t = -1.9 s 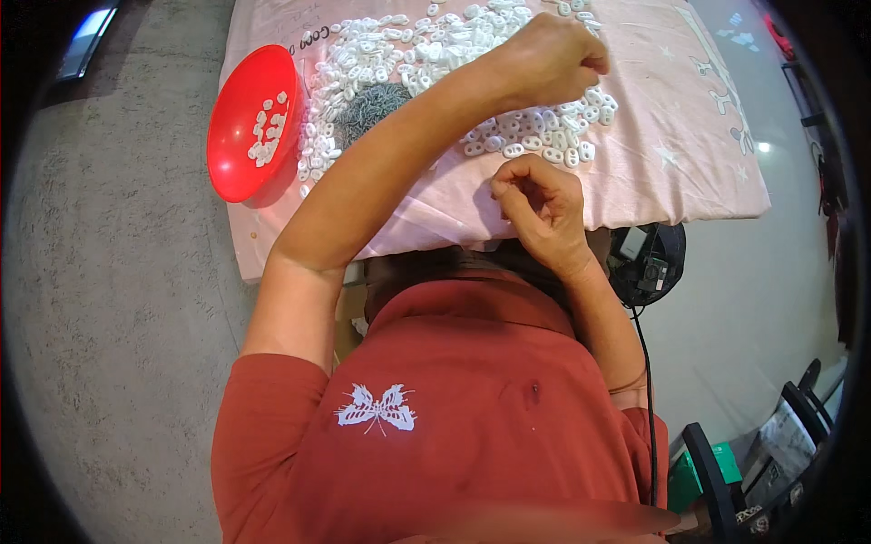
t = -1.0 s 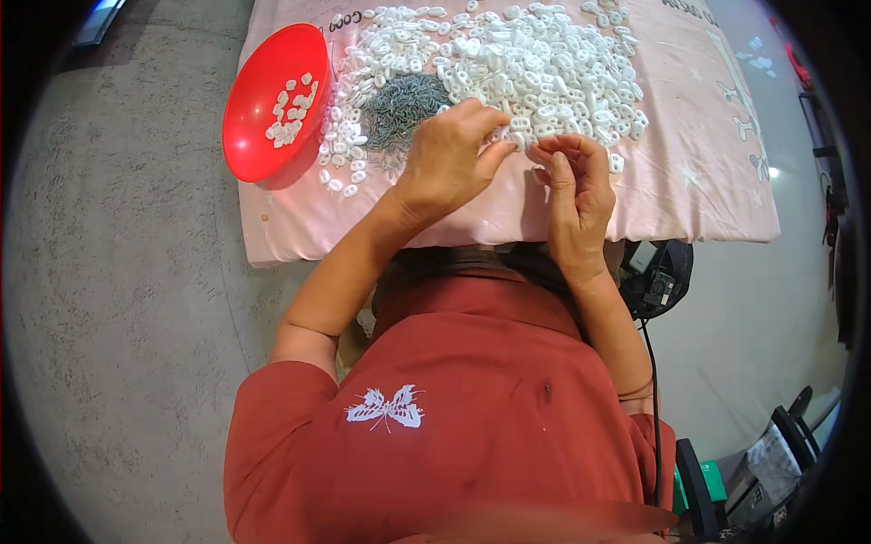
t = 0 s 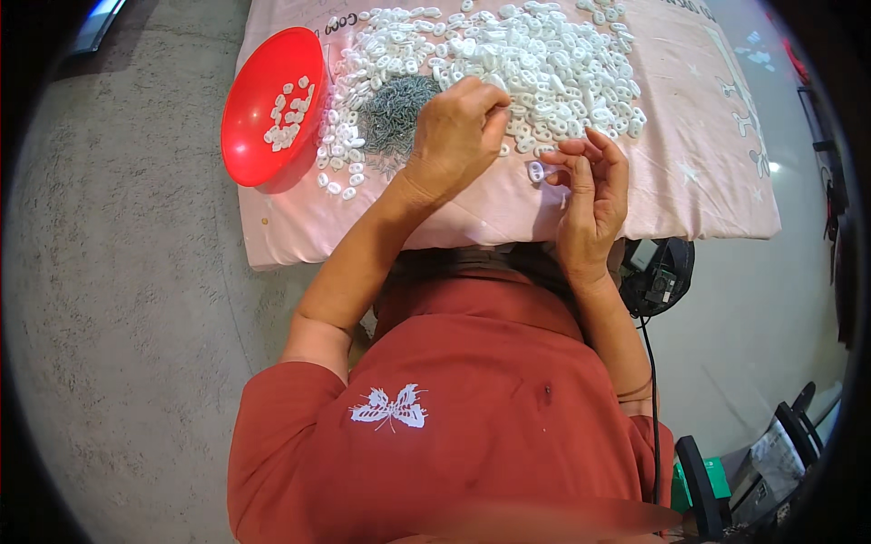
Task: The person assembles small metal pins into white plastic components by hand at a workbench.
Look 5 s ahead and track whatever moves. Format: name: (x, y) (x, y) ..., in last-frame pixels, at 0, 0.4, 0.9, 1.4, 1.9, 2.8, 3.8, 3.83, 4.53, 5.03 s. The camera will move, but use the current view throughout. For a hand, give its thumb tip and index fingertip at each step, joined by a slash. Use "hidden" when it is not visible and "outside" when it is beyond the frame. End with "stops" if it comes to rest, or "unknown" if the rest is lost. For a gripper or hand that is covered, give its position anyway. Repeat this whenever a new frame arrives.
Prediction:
white oval plastic piece: hidden hidden hidden (525, 157) (530, 160) (535, 160) (528, 164) (528, 163) (516, 170) (513, 174)
small metal pin: hidden hidden hidden hidden hidden hidden (425, 139) (427, 140) (500, 157) (512, 166)
left hand: (503, 111)/(503, 103) (497, 134)/(499, 129) (503, 133)/(504, 131) (512, 158)/(521, 154) (518, 164)/(521, 162) (444, 135)/(447, 133) (417, 143)/(418, 141) (417, 143)/(420, 140) (490, 161)/(494, 154) (498, 162)/(503, 157)
right hand: (580, 159)/(587, 131) (574, 162)/(578, 138) (549, 162)/(551, 153) (532, 168)/(536, 164) (536, 167)/(540, 164) (539, 165)/(532, 159) (534, 169)/(530, 168) (534, 170)/(530, 168) (524, 174)/(524, 176) (519, 176)/(523, 179)

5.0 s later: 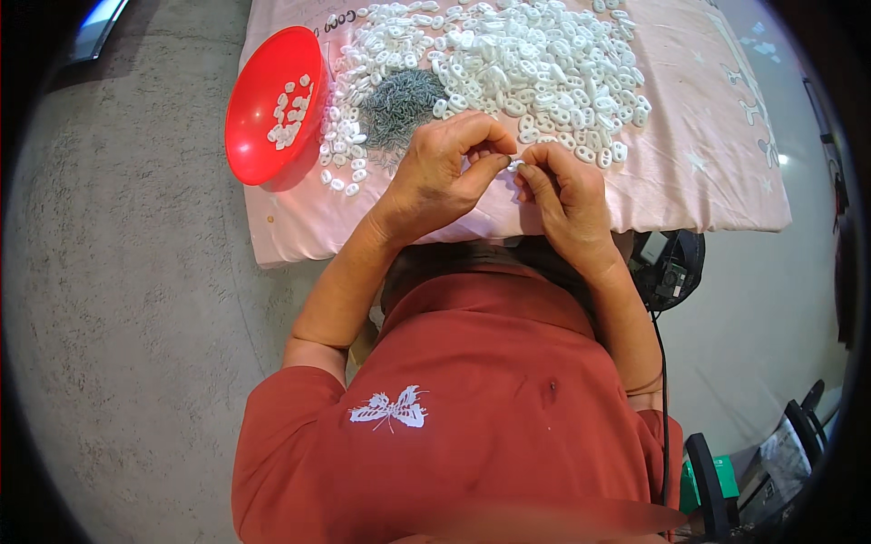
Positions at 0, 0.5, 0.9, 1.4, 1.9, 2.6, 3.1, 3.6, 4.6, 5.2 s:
white oval plastic piece: (516, 166) (514, 167) (515, 168) (517, 169) (530, 157) (531, 154) (527, 158) (515, 169) hidden (515, 171)
white oval plastic piece: (488, 151) (488, 151) (488, 151) (488, 151) (488, 151) (496, 163) (487, 168) (501, 146) (509, 155) (514, 159)
left hand: (499, 154)/(505, 149) (502, 157)/(504, 151) (508, 159)/(513, 153) (503, 158)/(510, 145) (476, 146)/(477, 138) (483, 169)/(490, 152) (485, 171)/(489, 155) (489, 145)/(497, 141) (498, 155)/(502, 147) (503, 163)/(504, 152)
right hand: (522, 168)/(526, 171) (521, 171)/(525, 169) (520, 172)/(527, 169) (523, 171)/(526, 171) (535, 161)/(533, 166) (538, 159)/(536, 160) (535, 160)/(534, 167) (526, 173)/(530, 175) unknown

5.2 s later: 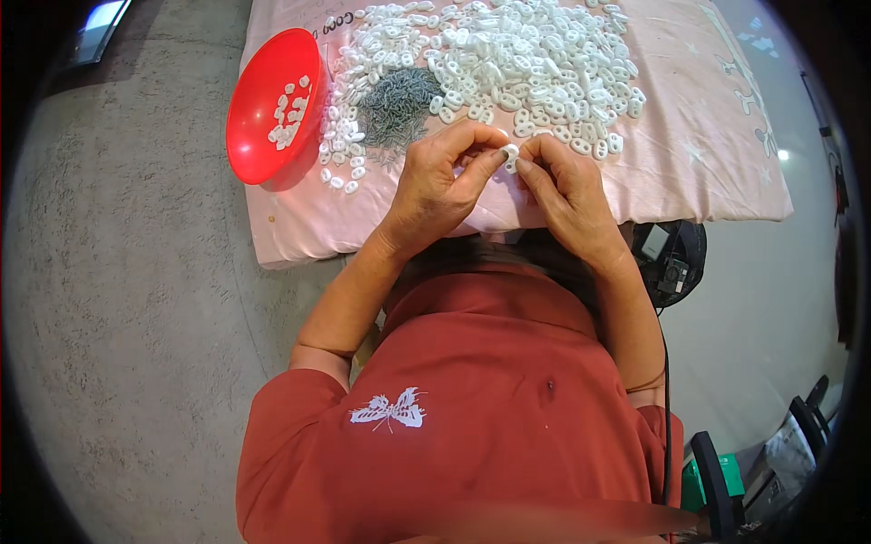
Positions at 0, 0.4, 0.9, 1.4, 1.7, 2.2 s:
white oval plastic piece: (512, 165) (512, 161) (514, 161) (519, 164) (525, 166) (531, 167)
white oval plastic piece: (510, 152) (509, 155) (511, 157) (516, 162) (524, 164) (530, 166)
left hand: (500, 157)/(501, 146) (511, 175)/(508, 149) (515, 175)/(512, 147) (521, 176)/(523, 151) (524, 174)/(530, 154) (530, 177)/(538, 160)
right hand: (523, 167)/(528, 168) (525, 165)/(528, 167) (524, 166)/(528, 171) (533, 170)/(528, 158) (539, 171)/(536, 162) (543, 166)/(541, 160)

